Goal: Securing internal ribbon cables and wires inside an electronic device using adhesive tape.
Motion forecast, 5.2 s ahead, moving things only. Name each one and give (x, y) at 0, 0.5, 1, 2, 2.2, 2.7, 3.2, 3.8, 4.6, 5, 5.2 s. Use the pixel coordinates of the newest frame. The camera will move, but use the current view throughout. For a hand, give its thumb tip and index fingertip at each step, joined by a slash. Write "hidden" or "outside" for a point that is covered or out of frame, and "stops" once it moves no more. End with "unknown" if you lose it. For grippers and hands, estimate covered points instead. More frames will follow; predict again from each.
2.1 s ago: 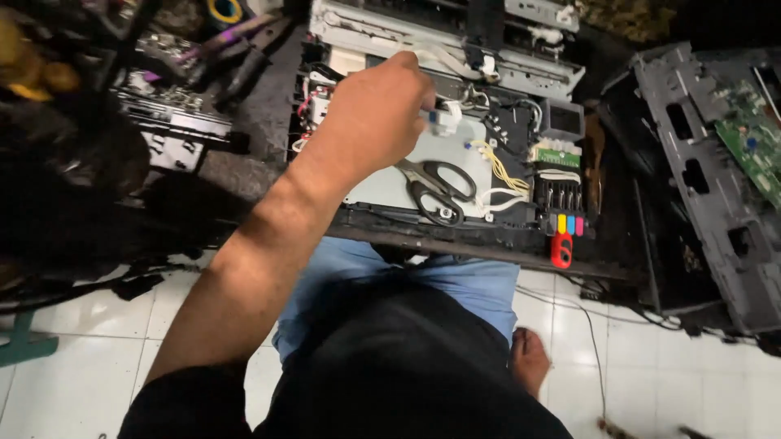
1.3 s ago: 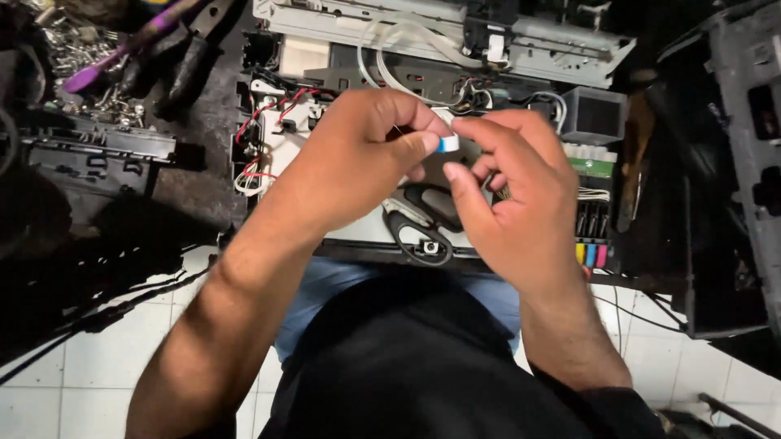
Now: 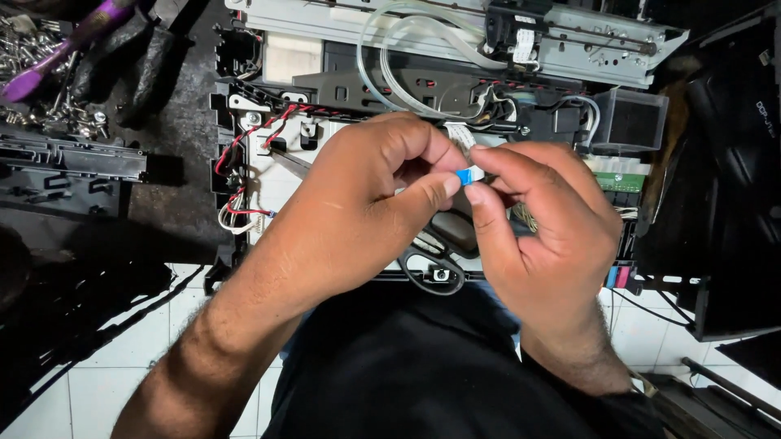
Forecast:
white ribbon cable with blue tip: (472, 168) (471, 169) (476, 166) (455, 166) (455, 167) (446, 163) (458, 154) (469, 171) (462, 179) stops
left hand: (447, 178)/(458, 183) (447, 182)/(453, 192) (456, 180)/(449, 191) (422, 177)/(419, 183) (419, 180)/(416, 185) (412, 173)/(406, 176) (416, 171)/(418, 171) (443, 188)/(443, 190) (438, 187)/(445, 187) (441, 183)/(443, 182) (441, 181)/(443, 184)
right hand: (480, 177)/(479, 152) (472, 180)/(483, 152) (526, 263)/(538, 267) (621, 331)/(647, 341) (615, 320)/(645, 331) (614, 317)/(638, 330) (619, 340)/(629, 343) (482, 286)/(492, 227) (441, 262)/(452, 209) (439, 255)/(455, 202) (438, 255)/(454, 203)

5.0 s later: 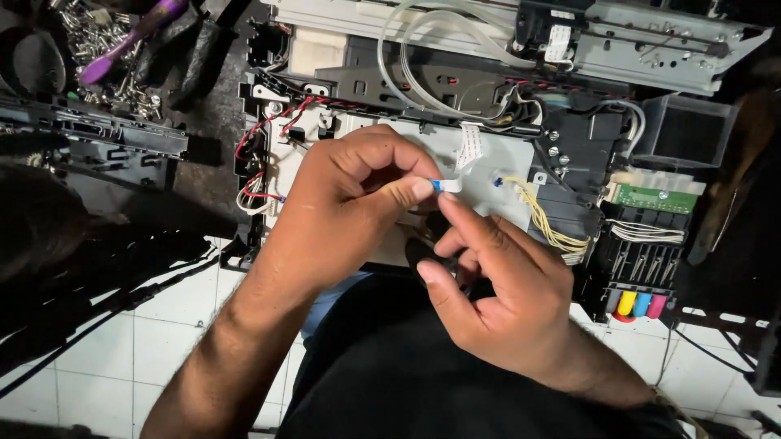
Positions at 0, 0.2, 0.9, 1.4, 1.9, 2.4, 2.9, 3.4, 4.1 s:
left hand: (435, 180)/(437, 180) (434, 179)/(437, 181) (438, 179)/(437, 181) (435, 175)/(442, 171) (436, 173)/(440, 178) (430, 193)/(440, 178) (435, 191)/(437, 193) (436, 197)/(445, 190) (441, 210)/(447, 194)

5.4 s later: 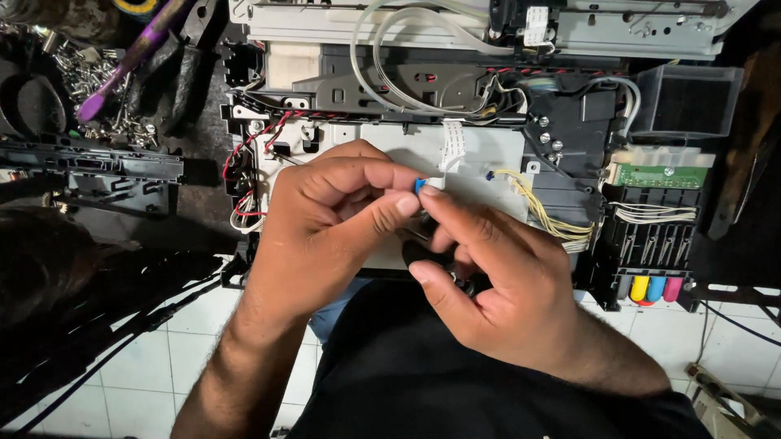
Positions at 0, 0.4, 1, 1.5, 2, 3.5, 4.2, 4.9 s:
white ribbon cable with blue tip: (444, 172) (443, 174) (443, 173) (443, 172) (439, 175) (441, 174) (461, 183) (481, 146)
left hand: (416, 200)/(423, 184) (410, 186)/(424, 176) (410, 184)/(423, 174) (417, 193)/(419, 185) (413, 192)/(408, 195) (417, 205)/(422, 198) (440, 240)/(459, 219) (478, 197)/(496, 147)
right hand: (418, 257)/(431, 198) (426, 254)/(443, 195) (434, 253)/(452, 198) (421, 258)/(437, 195) (428, 252)/(445, 196) (430, 232)/(434, 196) (456, 221)/(469, 220) (518, 194)/(515, 189)

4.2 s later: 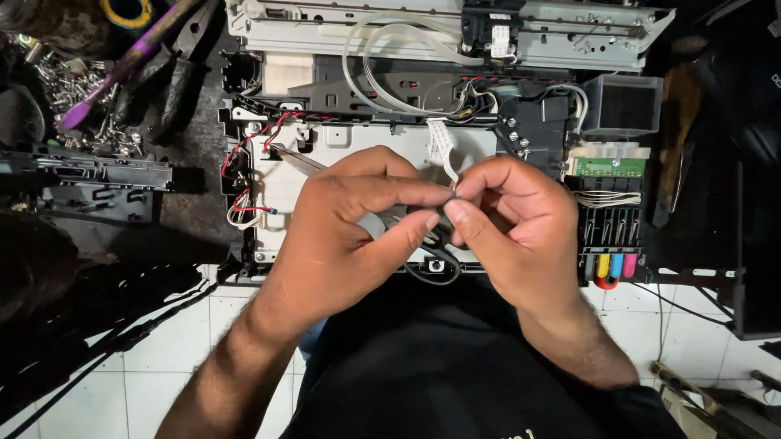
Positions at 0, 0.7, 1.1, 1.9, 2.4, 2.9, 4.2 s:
white ribbon cable with blue tip: (449, 169) (470, 142) (496, 177) (499, 182) (494, 183) (459, 172) (446, 142)
left hand: (437, 214)/(453, 194) (467, 176)/(480, 132) (462, 166)/(459, 163) (446, 163)/(447, 172) (444, 160)/(449, 169) (458, 162)/(471, 157) unknown
right hand: (447, 202)/(458, 201) (502, 171)/(496, 172) (503, 171)/(500, 175) (499, 170)/(496, 177) (503, 165)/(503, 173) (550, 198)/(540, 201) outside/(773, 344)

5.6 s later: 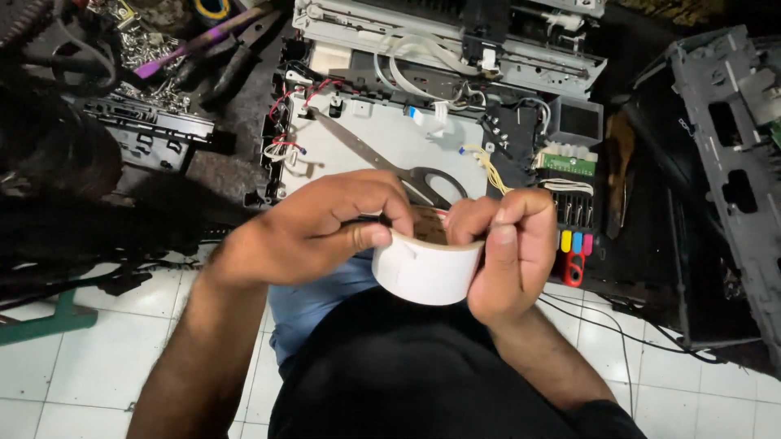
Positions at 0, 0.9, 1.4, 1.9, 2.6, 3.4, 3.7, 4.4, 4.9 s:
roll of white tape: (427, 256) (401, 186) (434, 187) (421, 168) (425, 167) (424, 165) (424, 163) (422, 166) (425, 177)
left hand: (393, 235)/(410, 238) (409, 208)/(397, 126) (437, 215)/(452, 143) (432, 181)/(439, 128) (434, 189)/(449, 134) (433, 178)/(441, 124) (434, 179)/(441, 126) (431, 183)/(438, 128) (434, 190)/(441, 134)
right hand: (500, 221)/(500, 222) (488, 186)/(489, 187) (502, 184)/(504, 195) (496, 153)/(504, 144) (498, 153)/(508, 149) (496, 149)/(504, 134) (501, 155)/(515, 137) (481, 149)/(488, 145) (457, 166)/(466, 149)

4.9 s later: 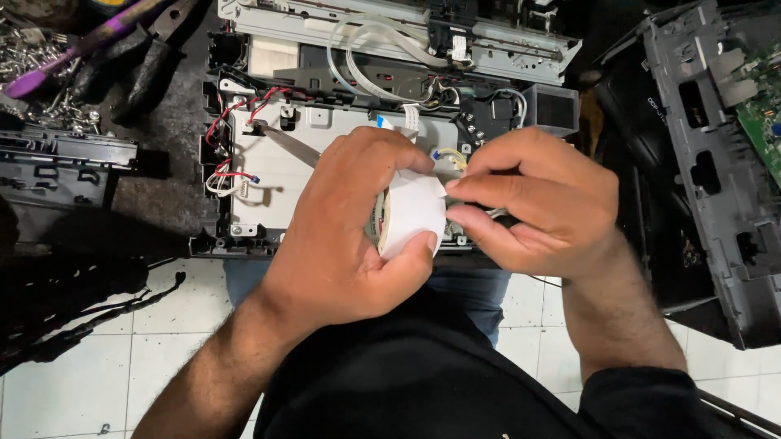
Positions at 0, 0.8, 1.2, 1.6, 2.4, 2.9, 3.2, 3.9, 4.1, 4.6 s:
roll of white tape: (410, 216) (416, 226) (419, 235) (414, 234) (406, 237) stops
left hand: (423, 235)/(426, 169) (436, 227)/(441, 172) (431, 184)/(433, 187) (417, 171)/(424, 183) (410, 174)/(434, 166) (412, 175)/(435, 167) (414, 172)/(436, 170) (415, 175)/(440, 176) stops
right hand: (443, 197)/(453, 178) (459, 166)/(459, 173) (463, 156)/(460, 164) (479, 155)/(486, 130) (440, 168)/(449, 153) (437, 165)/(445, 164) (445, 168)/(451, 165) (445, 167)/(448, 170) (444, 166)/(449, 166) (440, 167)/(445, 164)

